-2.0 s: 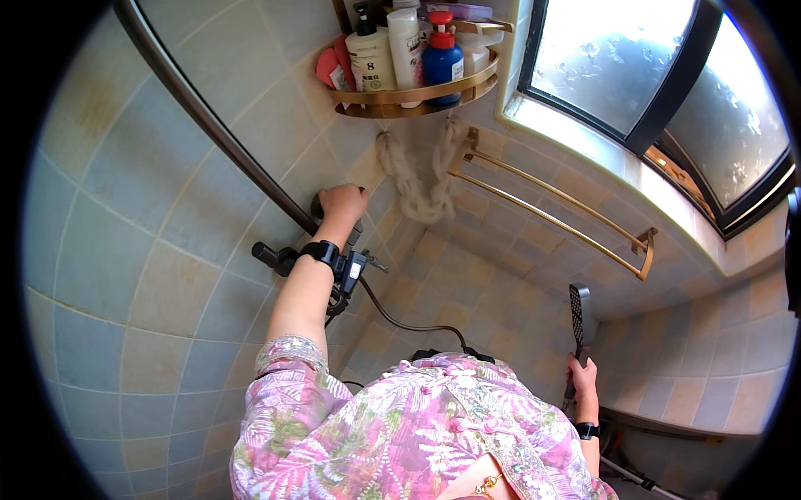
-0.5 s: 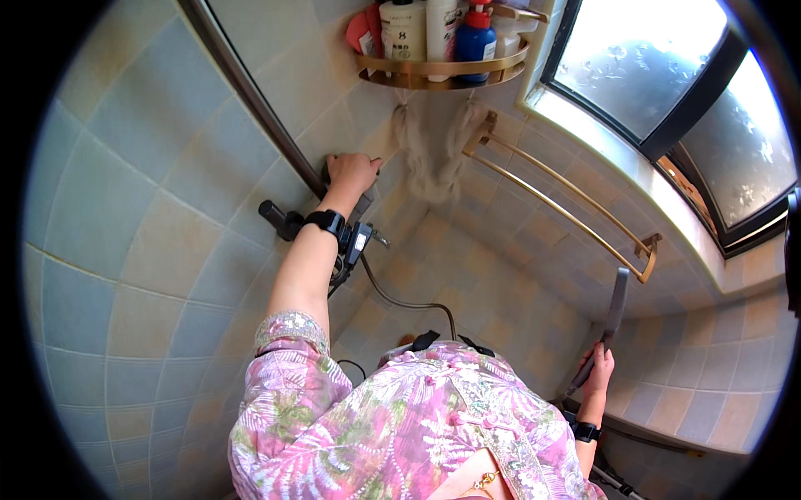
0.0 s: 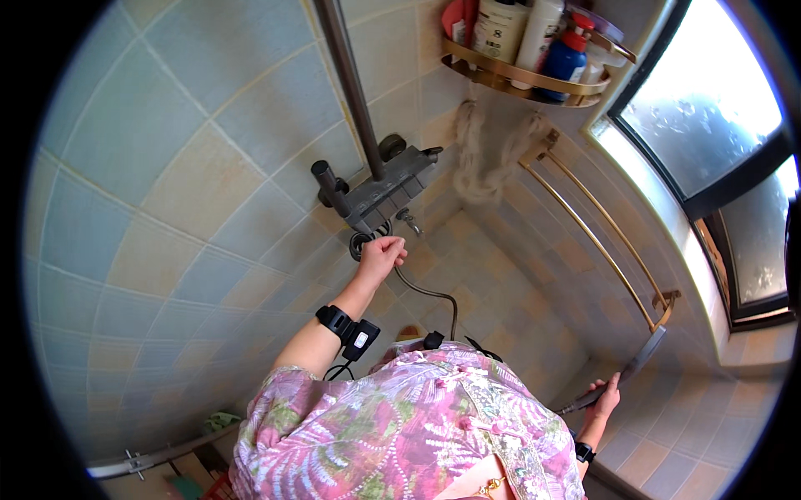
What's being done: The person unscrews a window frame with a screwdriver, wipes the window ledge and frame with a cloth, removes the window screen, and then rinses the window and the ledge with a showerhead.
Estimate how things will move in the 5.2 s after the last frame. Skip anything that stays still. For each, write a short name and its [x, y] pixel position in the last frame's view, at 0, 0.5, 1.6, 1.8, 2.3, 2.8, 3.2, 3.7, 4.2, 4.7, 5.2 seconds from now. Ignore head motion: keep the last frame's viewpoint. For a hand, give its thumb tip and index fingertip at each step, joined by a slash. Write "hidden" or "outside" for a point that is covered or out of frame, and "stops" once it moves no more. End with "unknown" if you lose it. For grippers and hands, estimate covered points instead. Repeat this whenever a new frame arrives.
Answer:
dark gray handheld showerhead: [633, 365] [658, 356] [752, 283] [753, 266] [766, 282] [777, 329] hidden hidden hidden hidden hidden
flexible metal shower hose: [448, 297] [455, 304] [546, 352] [556, 355] [572, 348] [578, 372] [587, 347] [599, 331] [646, 326] [670, 252] [651, 268]
left hand: [403, 241]/[406, 243] [388, 213]/[392, 219] [365, 205]/[370, 215] [361, 205]/[365, 215] [361, 213]/[363, 228] [409, 244]/[409, 251] [438, 237]/[437, 243] [444, 237]/[443, 242] [474, 261]/[473, 266] [540, 258]/[538, 246] [531, 273]/[527, 263]
right hand: [620, 375]/[610, 377] [647, 373]/[642, 365] [737, 294]/[730, 304] [740, 283]/[733, 293] [752, 297]/[748, 307] [763, 338]/[758, 350] [776, 328]/[769, 335] [784, 310]/[775, 316] unknown

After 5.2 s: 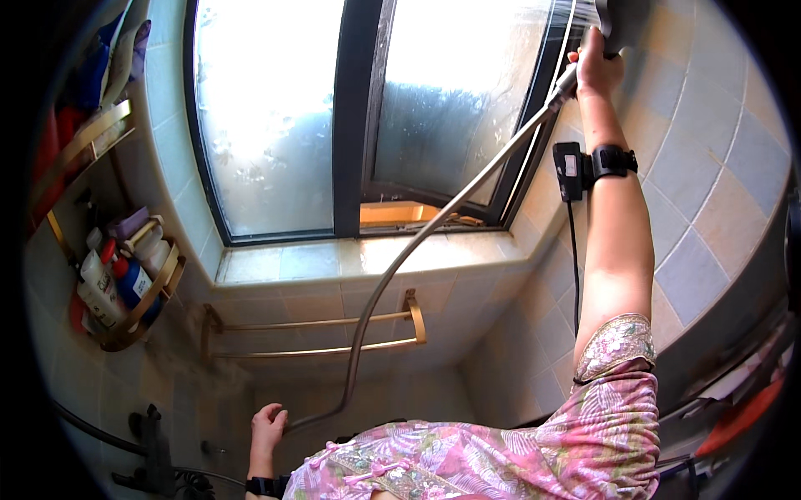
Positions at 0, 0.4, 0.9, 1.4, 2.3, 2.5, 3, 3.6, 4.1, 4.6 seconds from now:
dark gray handheld showerhead: [613, 22] [592, 119] [574, 172] [575, 189] [566, 198] [573, 190] [382, 203] [193, 235] [264, 243] [361, 264]
flexible metal shower hose: [372, 302] [388, 356] [388, 381] [383, 385] [406, 398] [406, 405] [391, 413] [326, 405] [341, 403] [369, 407]
left hand: [287, 414]/[282, 409] [313, 451]/[303, 439] [307, 453]/[301, 446] [304, 452]/[298, 446] [316, 457]/[307, 449] [318, 455]/[311, 448] [312, 460]/[306, 453] [284, 476]/[278, 470] [278, 468]/[273, 461] [285, 459]/[281, 452]
right hand: [592, 29]/[589, 46] [574, 134]/[572, 149] [557, 191]/[560, 204] [558, 208]/[558, 221] [556, 221]/[558, 232] [561, 218]/[563, 229] [413, 248]/[427, 217] [225, 264]/[236, 239] [299, 272]/[316, 251] [385, 297]/[400, 279]

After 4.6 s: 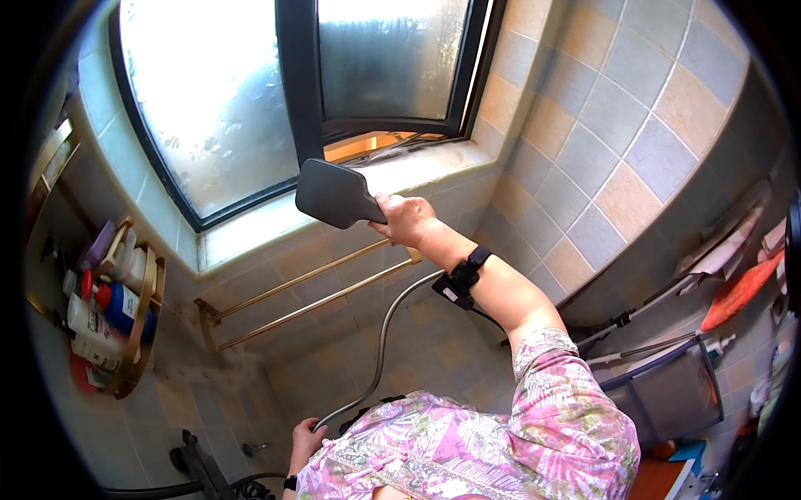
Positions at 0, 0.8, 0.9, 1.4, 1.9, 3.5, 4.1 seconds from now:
dark gray handheld showerhead: [340, 197] [366, 157] [367, 156] [305, 179] [407, 122] [439, 62] [446, 11]
flexible metal shower hose: [382, 344] [373, 348] [375, 349] [361, 349] [375, 340] [388, 226] [332, 212]
left hand: [324, 428]/[317, 422] [317, 427]/[311, 421] [317, 427]/[311, 422] [315, 427]/[310, 421] [321, 429]/[314, 423] [345, 272]/[338, 264] [334, 278]/[324, 271]
right hand: [374, 223]/[382, 201] [386, 191]/[401, 177] [387, 191]/[403, 176] [339, 215]/[350, 190] [417, 163]/[437, 148] [436, 83]/[436, 91] [432, 15]/[431, 23]

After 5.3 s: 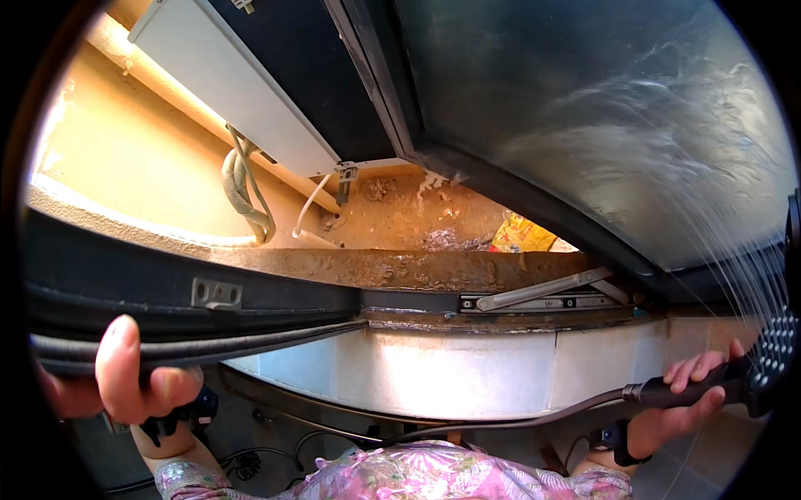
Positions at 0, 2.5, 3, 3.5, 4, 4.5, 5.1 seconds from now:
flexible metal shower hose: [463, 427] [478, 434] [472, 470] [503, 469] outside outside outside
right hand: [720, 397]/[737, 339] [739, 395]/[745, 337] unknown

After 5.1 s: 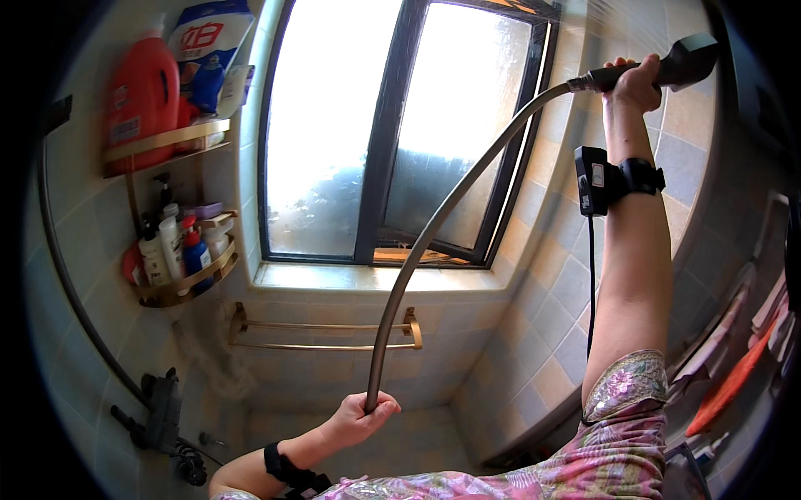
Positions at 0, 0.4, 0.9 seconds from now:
dark gray handheld showerhead: [678, 65] [648, 8] [561, 65]
flexible metal shower hose: [400, 281] [315, 328] [323, 444]
left hand: [392, 406]/[396, 412] [335, 450]/[343, 456] outside
right hand: [650, 56]/[639, 66] [607, 3]/[601, 22] [521, 91]/[519, 110]

